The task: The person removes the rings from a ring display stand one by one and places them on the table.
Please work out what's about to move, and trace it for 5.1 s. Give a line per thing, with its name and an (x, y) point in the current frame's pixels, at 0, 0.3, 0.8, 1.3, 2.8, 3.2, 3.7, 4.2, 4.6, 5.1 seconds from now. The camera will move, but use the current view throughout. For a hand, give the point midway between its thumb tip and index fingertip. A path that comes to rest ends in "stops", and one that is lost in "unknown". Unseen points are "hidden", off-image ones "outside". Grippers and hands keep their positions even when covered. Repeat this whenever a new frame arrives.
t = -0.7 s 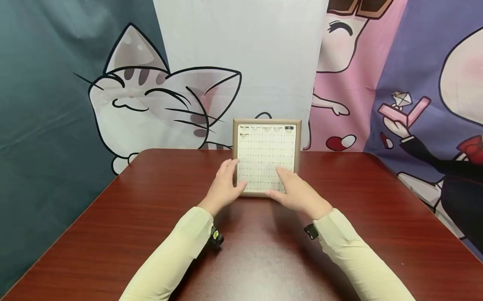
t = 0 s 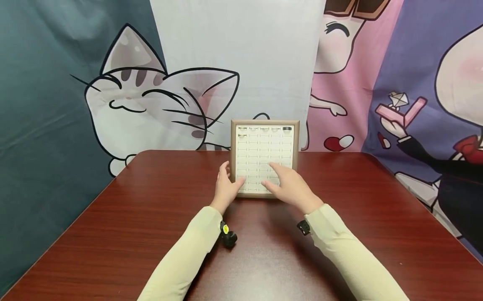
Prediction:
right hand: (266, 173) (264, 170) (259, 159) (251, 151) (243, 128) stops

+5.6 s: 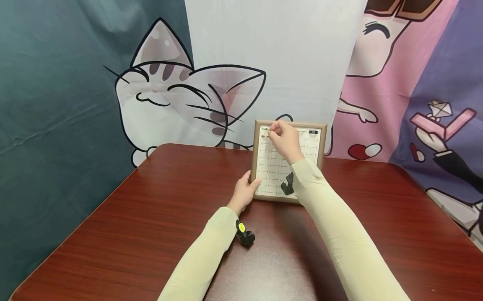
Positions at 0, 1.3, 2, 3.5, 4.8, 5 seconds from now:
thin gold ring: (269, 130) (315, 160) (339, 177) (341, 210) (332, 221) (332, 221)
right hand: (271, 131) (317, 157) (342, 175) (344, 216) (330, 179) (324, 169)

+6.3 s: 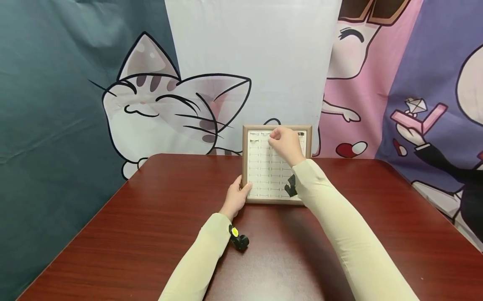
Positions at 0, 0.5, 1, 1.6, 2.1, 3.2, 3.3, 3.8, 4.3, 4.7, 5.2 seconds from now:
thin silver ring: (266, 134) (265, 134) (264, 133) (263, 133) (264, 133) (275, 139) (279, 142) (295, 157) (306, 164) (314, 171) (325, 183)
right hand: (270, 139) (266, 136) (265, 134) (266, 134) (267, 134) (277, 141) (281, 143) (298, 158) (310, 166) (319, 174) (329, 185)

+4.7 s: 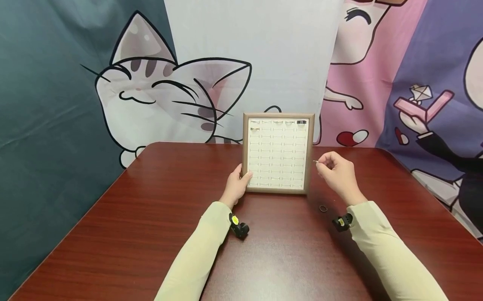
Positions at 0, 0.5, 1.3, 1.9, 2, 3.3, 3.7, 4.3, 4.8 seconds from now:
thin silver ring: (315, 161) (327, 174) (333, 196) (331, 204) stops
right hand: (321, 164) (330, 176) (337, 198) (338, 206) (337, 207) (332, 205) (327, 191) (312, 163) (294, 134)

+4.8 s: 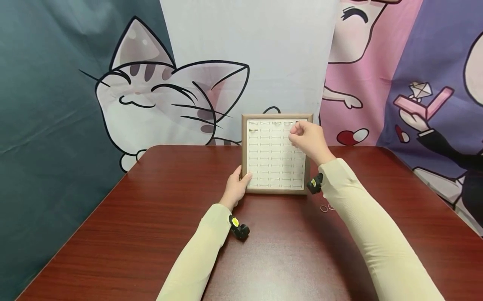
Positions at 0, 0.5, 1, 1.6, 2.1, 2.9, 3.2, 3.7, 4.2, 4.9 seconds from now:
gold band ring: (276, 123) (276, 123) (276, 124) (276, 123) (276, 123) (277, 124) (277, 123) (279, 125) (289, 129) (309, 153)
right hand: (292, 135) (280, 124) (278, 124) (279, 124) (279, 124) (280, 125) (280, 125) (283, 126) (292, 134) (313, 157)

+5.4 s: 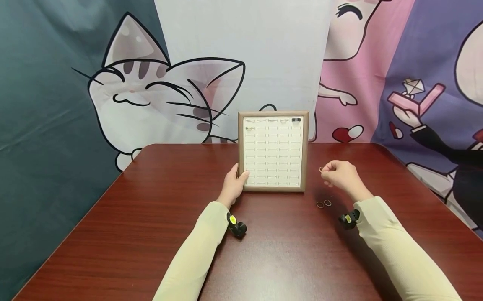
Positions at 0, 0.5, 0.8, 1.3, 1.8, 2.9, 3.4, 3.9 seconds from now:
gold band ring: (321, 170) (326, 197) (324, 205) (323, 210) stops
right hand: (325, 175) (329, 201) (330, 211) (328, 215) (327, 216) (318, 181) (309, 158) (296, 127)

